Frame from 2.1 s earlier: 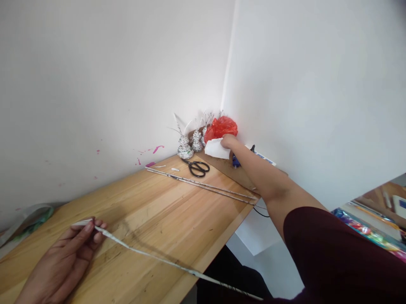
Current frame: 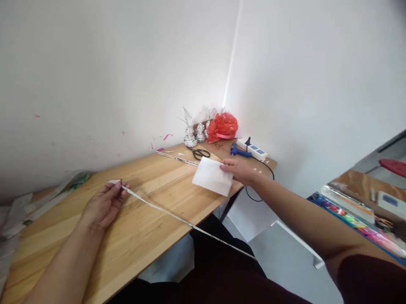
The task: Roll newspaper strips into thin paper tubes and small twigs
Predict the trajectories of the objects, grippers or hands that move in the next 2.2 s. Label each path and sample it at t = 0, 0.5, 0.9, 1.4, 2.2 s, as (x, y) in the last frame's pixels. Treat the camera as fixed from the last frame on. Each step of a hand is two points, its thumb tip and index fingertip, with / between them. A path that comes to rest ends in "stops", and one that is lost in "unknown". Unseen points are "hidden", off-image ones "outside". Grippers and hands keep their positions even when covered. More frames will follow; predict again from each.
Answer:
white folded paper napkin: (213, 177) (201, 152) stops
right hand: (219, 167)/(218, 167) (209, 146)/(209, 143) (239, 154)/(237, 149) (241, 155)/(238, 150) (251, 162)/(244, 153)

